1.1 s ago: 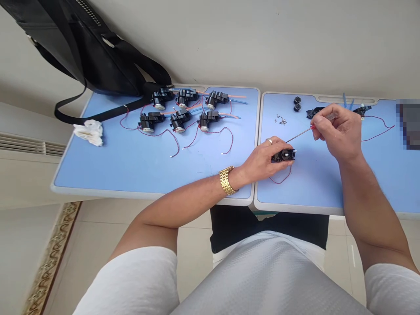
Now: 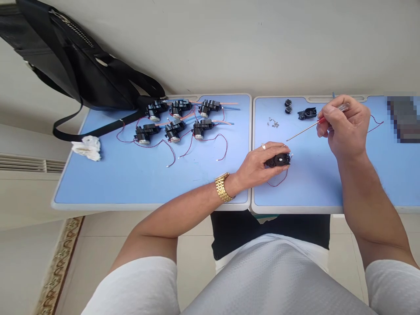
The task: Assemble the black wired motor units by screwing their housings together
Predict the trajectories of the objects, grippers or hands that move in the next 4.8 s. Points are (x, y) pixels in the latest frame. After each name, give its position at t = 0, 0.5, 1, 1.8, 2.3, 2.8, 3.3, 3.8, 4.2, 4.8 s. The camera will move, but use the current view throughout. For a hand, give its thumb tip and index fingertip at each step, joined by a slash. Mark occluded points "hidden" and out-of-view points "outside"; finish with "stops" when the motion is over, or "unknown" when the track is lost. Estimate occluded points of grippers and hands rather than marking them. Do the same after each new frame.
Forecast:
screwdriver with clear red handle: (318, 123) (314, 125) (315, 125) (315, 125) (314, 125) (319, 125) (320, 142) (307, 147) stops
left hand: (289, 169)/(292, 153) (289, 168)/(292, 150) (288, 167)/(291, 149) (288, 167)/(290, 150) (288, 168)/(291, 150) (287, 163)/(286, 151) stops
right hand: (320, 103)/(323, 120) (317, 107)/(319, 122) (318, 107)/(319, 122) (319, 108)/(320, 122) (317, 110)/(318, 123) (323, 111)/(325, 123) (322, 133)/(322, 145) (309, 141)/(308, 152) (306, 139)/(303, 152) (299, 144)/(304, 151)

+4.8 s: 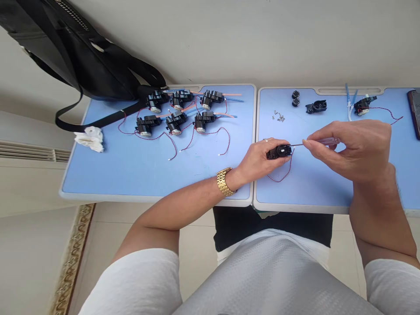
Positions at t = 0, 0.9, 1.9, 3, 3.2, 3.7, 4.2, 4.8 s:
right hand: (307, 140)/(313, 148) (309, 134)/(323, 143) (304, 138)/(316, 141) (312, 136)/(312, 134) (305, 133)/(318, 139) (308, 132)/(314, 137) (313, 133)/(302, 134) (313, 132)/(303, 134)

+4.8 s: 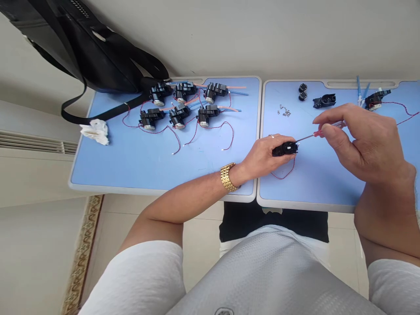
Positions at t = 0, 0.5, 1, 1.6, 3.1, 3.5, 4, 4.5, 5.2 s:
right hand: (323, 127)/(312, 129) (316, 130)/(320, 134) (307, 133)/(329, 141) (310, 132)/(333, 135) (318, 133)/(315, 133) (310, 132)/(327, 138) (309, 134)/(332, 139) (311, 134)/(330, 141) (310, 134)/(336, 140)

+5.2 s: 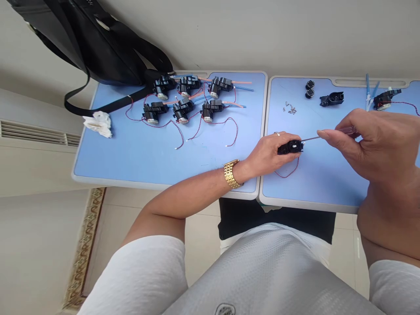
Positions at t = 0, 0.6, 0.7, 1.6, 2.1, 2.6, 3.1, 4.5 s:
screwdriver with clear red handle: (327, 136) (327, 137) (327, 135) (349, 118) (317, 103) (308, 105) (331, 104) (335, 116)
right hand: (320, 132)/(345, 140) (318, 135)/(337, 139) (320, 133)/(334, 138) (353, 110)/(346, 118) (322, 107)/(315, 100) (313, 110)/(305, 102) (342, 101)/(334, 100) (346, 115)/(337, 113)

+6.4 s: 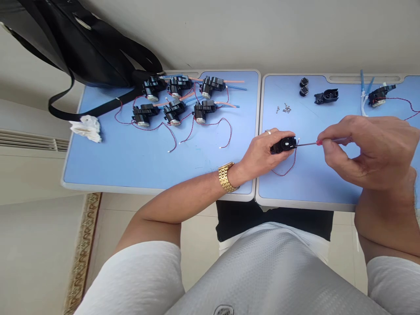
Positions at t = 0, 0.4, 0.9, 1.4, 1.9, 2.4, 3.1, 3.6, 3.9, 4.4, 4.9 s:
right hand: (328, 142)/(319, 146) (328, 144)/(315, 148) (328, 145)/(316, 150) (330, 142)/(318, 148) (330, 142)/(319, 151) (321, 143)/(317, 148) (317, 137)/(325, 142) (317, 141)/(334, 141) (323, 140)/(323, 140) (324, 137)/(323, 137) (318, 137)/(335, 141)

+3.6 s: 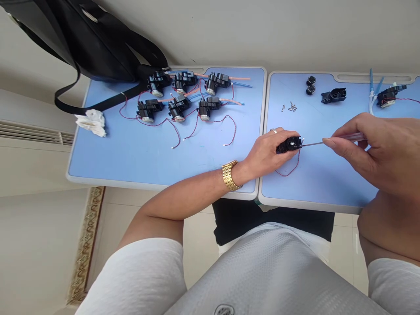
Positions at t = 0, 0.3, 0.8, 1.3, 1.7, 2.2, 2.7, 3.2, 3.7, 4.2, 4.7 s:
right hand: (326, 141)/(343, 141) (332, 140)/(331, 141) (333, 137)/(332, 138) (327, 137)/(343, 142) (324, 136)/(342, 139) (328, 138)/(336, 137) (331, 143)/(332, 134) (331, 137)/(341, 135) (322, 139)/(348, 141) (326, 139)/(336, 144) (328, 137)/(334, 139)

